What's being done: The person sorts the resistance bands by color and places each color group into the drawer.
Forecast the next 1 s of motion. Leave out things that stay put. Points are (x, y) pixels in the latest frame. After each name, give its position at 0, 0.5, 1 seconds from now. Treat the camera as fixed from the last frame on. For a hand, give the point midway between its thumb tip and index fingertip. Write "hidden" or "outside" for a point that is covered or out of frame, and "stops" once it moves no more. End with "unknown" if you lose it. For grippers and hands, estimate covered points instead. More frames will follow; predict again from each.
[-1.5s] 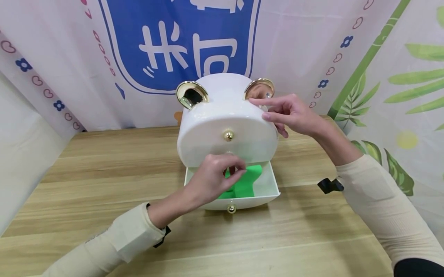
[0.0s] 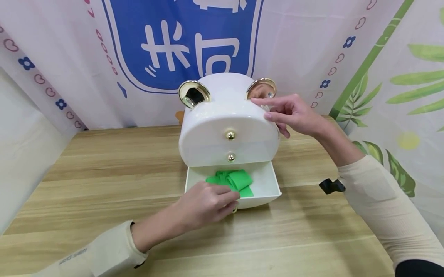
left hand: (229, 200) (225, 214) (225, 211)

